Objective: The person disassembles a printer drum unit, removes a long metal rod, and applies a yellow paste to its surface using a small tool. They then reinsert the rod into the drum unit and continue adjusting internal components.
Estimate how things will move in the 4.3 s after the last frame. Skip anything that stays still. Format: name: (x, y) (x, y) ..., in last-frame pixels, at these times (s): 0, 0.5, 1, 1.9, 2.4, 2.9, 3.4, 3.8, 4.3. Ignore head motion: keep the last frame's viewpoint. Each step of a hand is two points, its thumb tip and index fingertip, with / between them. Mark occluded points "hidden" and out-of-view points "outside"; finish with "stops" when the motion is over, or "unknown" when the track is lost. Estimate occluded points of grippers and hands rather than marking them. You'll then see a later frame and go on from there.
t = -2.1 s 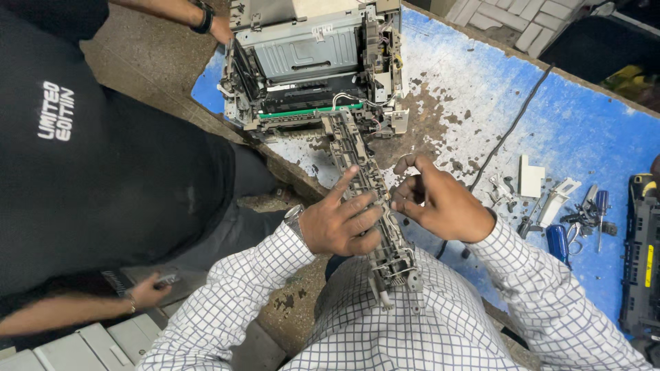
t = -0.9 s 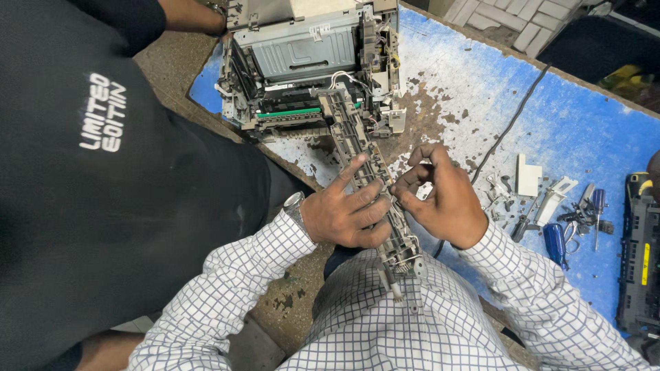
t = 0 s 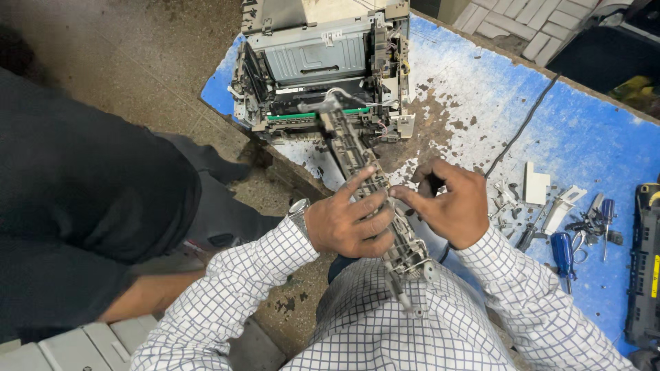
long black roller assembly: (366, 191) (373, 190) (400, 196) (396, 193) (392, 187) (388, 199) (398, 202) (397, 202) (397, 197)
left hand: (394, 233)/(388, 230) (406, 243)/(400, 237) (438, 210)/(453, 198) (368, 163)/(367, 156) (378, 149)/(383, 142) (345, 179)/(344, 170) (345, 186)/(345, 180) (345, 185)/(346, 177) (353, 171)/(350, 163)
right hand: (397, 190)/(415, 183) (428, 199)/(429, 190) (481, 204)/(488, 198) (373, 201)/(386, 171) (369, 208)/(383, 179) (365, 208)/(377, 180) (361, 193)/(371, 176) (362, 190)/(371, 175) (368, 177)/(378, 171)

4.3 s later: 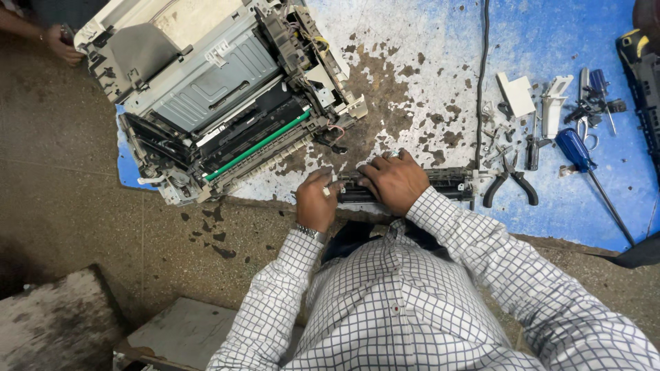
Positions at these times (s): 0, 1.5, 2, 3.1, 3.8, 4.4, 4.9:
long black roller assembly: (400, 185) (393, 177) (378, 168) (381, 173) stops
white plastic lever with metal bracket: (490, 121) (490, 121) (490, 121) (490, 121) (485, 142) (480, 167) (445, 198)
left hand: (340, 183)/(332, 177) (327, 185)/(319, 180) (321, 182)/(315, 180) (311, 155)/(315, 147) (296, 165)/(291, 151) (373, 199)/(375, 188) (434, 194)/(432, 181)
right hand: (361, 184)/(365, 169) (455, 159)/(455, 142) (434, 135)/(431, 119) (511, 147)/(517, 133) (496, 119)/(518, 112) (494, 177)/(473, 175) (456, 205)/(440, 192)

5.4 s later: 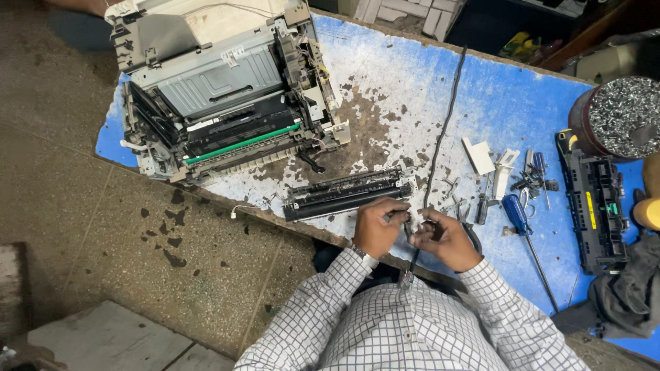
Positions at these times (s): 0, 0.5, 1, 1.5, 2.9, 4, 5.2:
long black roller assembly: (345, 194) (345, 194) (345, 194) (345, 194) (346, 191) (357, 187) (359, 182)
white plastic lever with metal bracket: (416, 225) (416, 210) (425, 213) (415, 209) (416, 194) (419, 181) (410, 174)
left hand: (403, 215)/(407, 206) (407, 207)/(405, 199) (415, 201)/(410, 194) (401, 196)/(400, 191) (390, 192)/(395, 179) (420, 210)/(415, 188) (407, 190)/(399, 177)
right hand: (417, 239)/(416, 214) (421, 218)/(419, 210) (434, 212)/(429, 210) (413, 233)/(422, 203) (411, 214)/(415, 178) (471, 194)/(469, 187) (426, 170)/(427, 164)

